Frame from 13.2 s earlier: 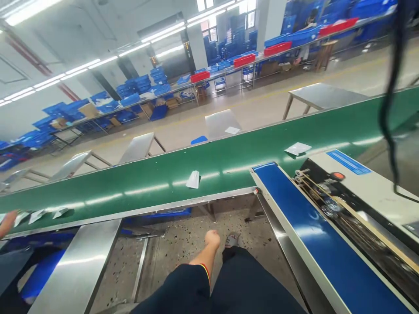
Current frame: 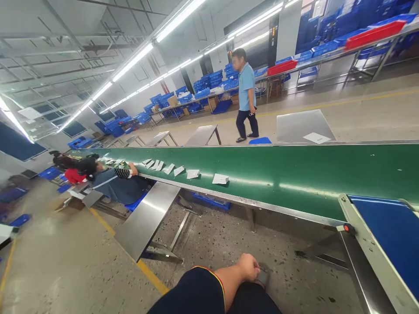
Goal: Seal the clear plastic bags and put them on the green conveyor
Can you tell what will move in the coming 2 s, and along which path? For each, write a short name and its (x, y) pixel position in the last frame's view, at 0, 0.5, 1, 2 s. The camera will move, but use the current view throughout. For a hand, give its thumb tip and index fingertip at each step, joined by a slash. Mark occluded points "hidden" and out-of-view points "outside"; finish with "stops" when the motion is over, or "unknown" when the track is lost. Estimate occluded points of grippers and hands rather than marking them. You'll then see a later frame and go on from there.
clear plastic bag with white insert: (221, 180) (224, 177) (272, 205) hidden
left hand: (258, 270)/(258, 268) (231, 187)/(232, 182) (274, 202)/(276, 207) unknown

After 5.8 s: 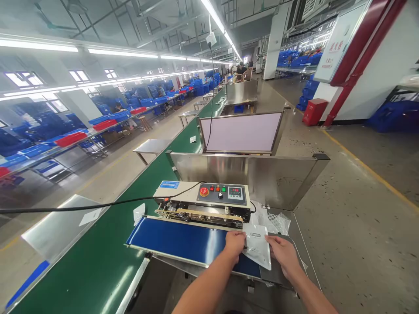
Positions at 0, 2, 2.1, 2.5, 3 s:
clear plastic bag with white insert: (257, 245) (113, 243) stops
clear plastic bag with white insert: hidden (138, 311) (146, 307) (222, 273) (267, 245)
left hand: (251, 229)/(248, 237) outside/(135, 306) (136, 309)/(142, 301) (211, 269)/(216, 261) (255, 237)/(256, 241)
right hand: (262, 234)/(264, 239) (165, 311)/(175, 304) (163, 308)/(174, 299) (222, 266)/(230, 267) (277, 247)/(280, 249)

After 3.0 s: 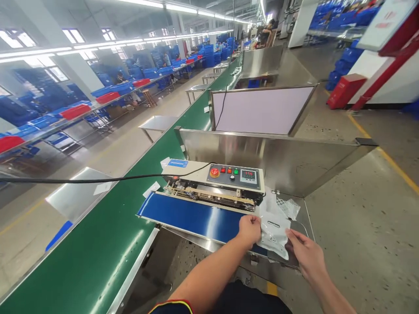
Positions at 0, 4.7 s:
left hand: (261, 218)/(262, 222) (115, 275)/(120, 270)
right hand: (285, 229)/(285, 231) (187, 273)/(198, 272)

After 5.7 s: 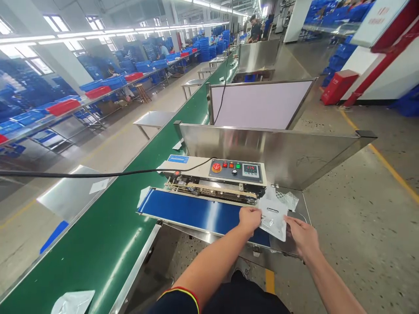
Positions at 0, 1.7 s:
clear plastic bag with white insert: (273, 215) (182, 200)
left hand: (263, 211)/(262, 214) (116, 258)/(121, 253)

